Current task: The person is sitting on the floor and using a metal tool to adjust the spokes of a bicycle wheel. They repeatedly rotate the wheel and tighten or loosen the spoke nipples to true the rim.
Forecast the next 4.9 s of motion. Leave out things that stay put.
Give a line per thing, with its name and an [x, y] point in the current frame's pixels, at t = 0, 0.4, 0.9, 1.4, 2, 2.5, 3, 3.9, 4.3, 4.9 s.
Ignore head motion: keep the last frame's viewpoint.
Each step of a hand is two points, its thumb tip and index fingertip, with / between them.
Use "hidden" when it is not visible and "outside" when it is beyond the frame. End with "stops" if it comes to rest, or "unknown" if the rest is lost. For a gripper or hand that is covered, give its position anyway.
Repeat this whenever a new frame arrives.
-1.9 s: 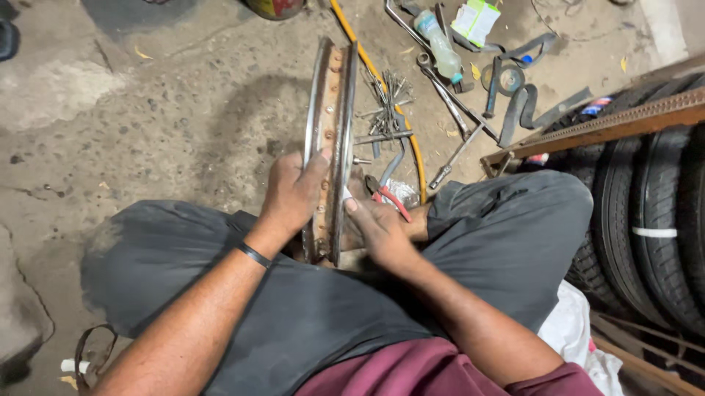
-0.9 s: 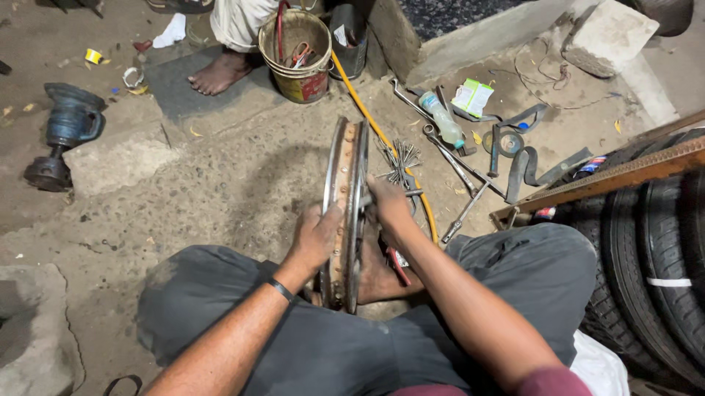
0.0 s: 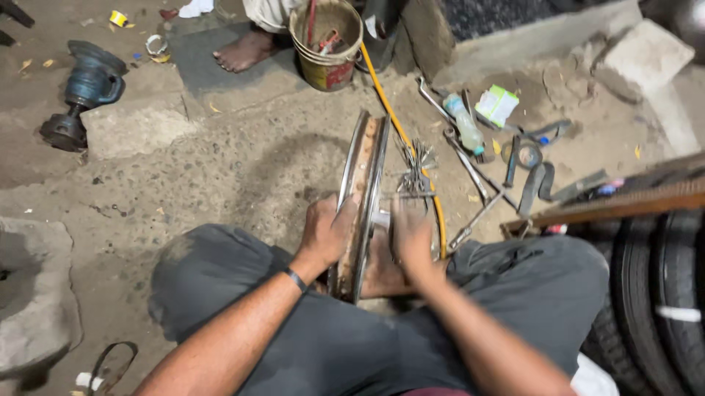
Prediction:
rusty spoked wheel rim: [359, 207] [368, 208] [360, 205] [357, 203] [379, 202] [397, 203] [398, 202] [360, 204] [364, 207] [370, 208]
flat metal spoke wrench: [382, 219] [391, 205] [376, 228] [368, 237] [418, 200] [419, 172] [423, 213] [377, 220] [394, 209] [392, 223]
left hand: [355, 198]/[350, 211] [368, 194]/[361, 210] [358, 194]/[348, 219] [346, 189]/[342, 211] [380, 234]/[372, 204] [403, 261]/[380, 208] [398, 254]/[382, 196] [353, 206]/[350, 228] [363, 199]/[373, 216] [370, 202]/[366, 208]
right hand: [389, 200]/[381, 218] [392, 189]/[394, 190] [385, 231]/[389, 255] [374, 249]/[370, 253] [431, 210]/[429, 214] [403, 195]/[406, 188] [446, 212]/[438, 194] [390, 224]/[388, 218] [401, 192]/[396, 197] [402, 230]/[415, 250]

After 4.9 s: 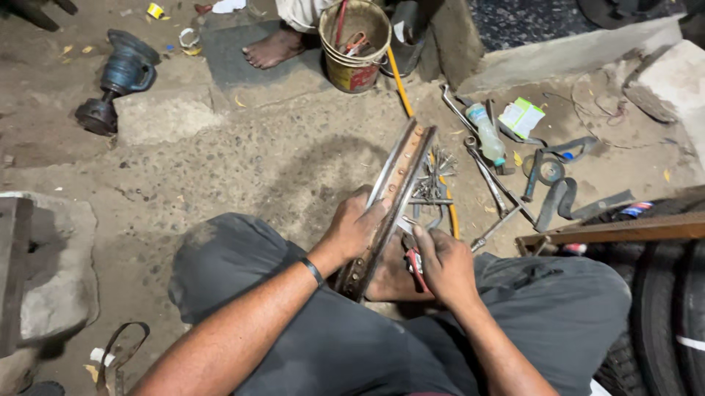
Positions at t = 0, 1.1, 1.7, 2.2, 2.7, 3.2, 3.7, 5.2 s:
flat metal spoke wrench: [408, 227] [416, 199] [415, 192] [397, 213] [395, 201] [419, 174] [425, 188] [416, 184]
left hand: [387, 203]/[382, 208] [377, 173]/[367, 197] [385, 190]/[381, 195] [384, 183]/[382, 185] [381, 187]/[371, 202] [387, 188]/[383, 197] [394, 192]/[387, 202] [388, 187]/[381, 197]
right hand: [417, 234]/[428, 255] [430, 200]/[425, 192] [423, 185]/[425, 182] [389, 215]/[386, 237] [391, 206]/[407, 223] [427, 166]/[432, 157] [439, 179]/[441, 176] [424, 168]/[421, 177]

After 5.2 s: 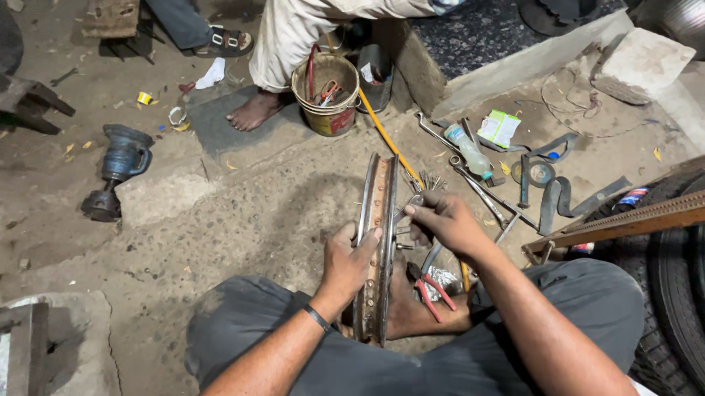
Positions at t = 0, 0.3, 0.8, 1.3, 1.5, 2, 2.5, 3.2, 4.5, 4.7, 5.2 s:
flat metal spoke wrench: [404, 221] [410, 224] [414, 208] [415, 229] [405, 231] [406, 237] [405, 226] [402, 208] [409, 212] [406, 208] [405, 224]
right hand: [409, 205]/[408, 214] [406, 219]/[408, 224] [403, 214]/[405, 215] [418, 242]/[413, 231] [411, 233]/[405, 222] [410, 243]/[410, 235] [384, 256]/[375, 273] [402, 219]/[405, 202] [408, 221]/[412, 205] [404, 215]/[404, 196] [414, 216]/[415, 214]

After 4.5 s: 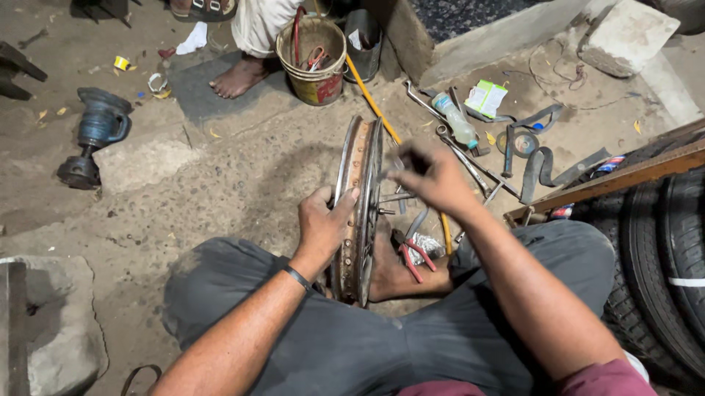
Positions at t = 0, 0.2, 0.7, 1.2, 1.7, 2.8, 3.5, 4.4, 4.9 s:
flat metal spoke wrench: [391, 171] [388, 165] [387, 182] [377, 242] [370, 217] [384, 192] [385, 192] [376, 198] [387, 204]
right hand: [391, 179]/[395, 163] [386, 171]/[386, 152] [396, 174]/[398, 172] [372, 224]/[381, 243] [364, 215]/[358, 235] [373, 200]/[383, 194] [382, 204]/[397, 194] [371, 201]/[382, 197] [387, 207]/[408, 202]

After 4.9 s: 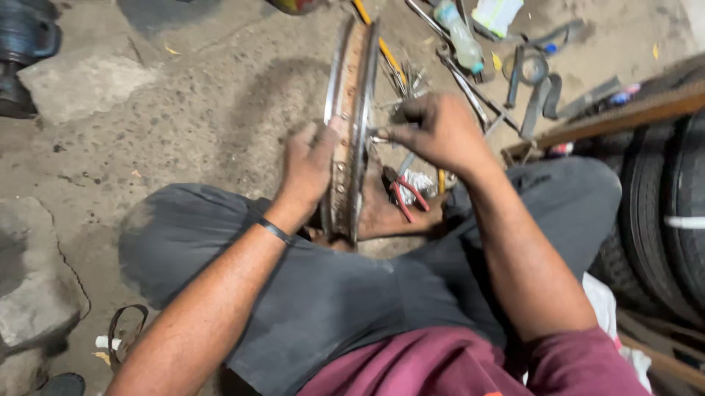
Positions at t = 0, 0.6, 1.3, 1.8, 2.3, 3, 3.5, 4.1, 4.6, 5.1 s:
rusty spoked wheel rim: [349, 132] [352, 135] [351, 142] [380, 129] [375, 133] [372, 129] [365, 133] [358, 144] [364, 147] [357, 152]
flat metal spoke wrench: [381, 134] [387, 121] [386, 129] [438, 103] hidden hidden [407, 149] [393, 140] [402, 112] [404, 142]
left hand: [339, 123]/[343, 143] [353, 119]/[354, 128] [351, 122]/[350, 133] [403, 137]/[391, 145] [396, 131]/[395, 127] [395, 126]/[389, 131] [375, 123]/[372, 129] [354, 151]/[350, 150] [364, 140]/[366, 142] [350, 162]/[337, 181]
right hand: [381, 137]/[405, 131] [400, 108]/[417, 95] [370, 143]/[386, 134] [437, 113]/[447, 103] [422, 98]/[427, 84] [414, 72]/[407, 79] [396, 164]/[410, 151] [400, 132]/[399, 127] [386, 114]/[395, 102] [402, 129]/[416, 119]

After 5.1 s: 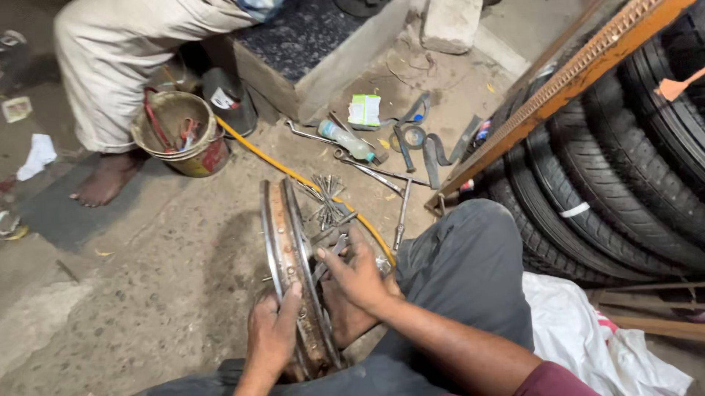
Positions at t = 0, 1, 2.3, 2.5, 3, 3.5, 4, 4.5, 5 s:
rusty spoked wheel rim: [297, 278] [288, 277] [283, 274] [292, 276] [280, 279] [276, 279] [280, 279] [282, 279] [281, 273]
flat metal spoke wrench: [328, 257] [319, 293] [305, 284] [304, 245] [302, 291] [295, 305] [292, 257] [309, 256] [316, 277]
left hand: [294, 291]/[291, 312] [278, 286]/[293, 294] [274, 274]/[290, 285] [286, 267]/[298, 273] [266, 274]/[286, 283] [261, 281]/[280, 281] [268, 281]/[284, 281] [275, 270]/[295, 273] [277, 261]/[297, 272]
right hand: [322, 248]/[329, 235] [334, 281]/[344, 292] [319, 289]/[329, 304] [300, 203]/[307, 221] [311, 302]/[337, 311] [304, 309]/[315, 321] [280, 224]/[294, 241] [307, 234]/[323, 245] [329, 286]/[341, 295]

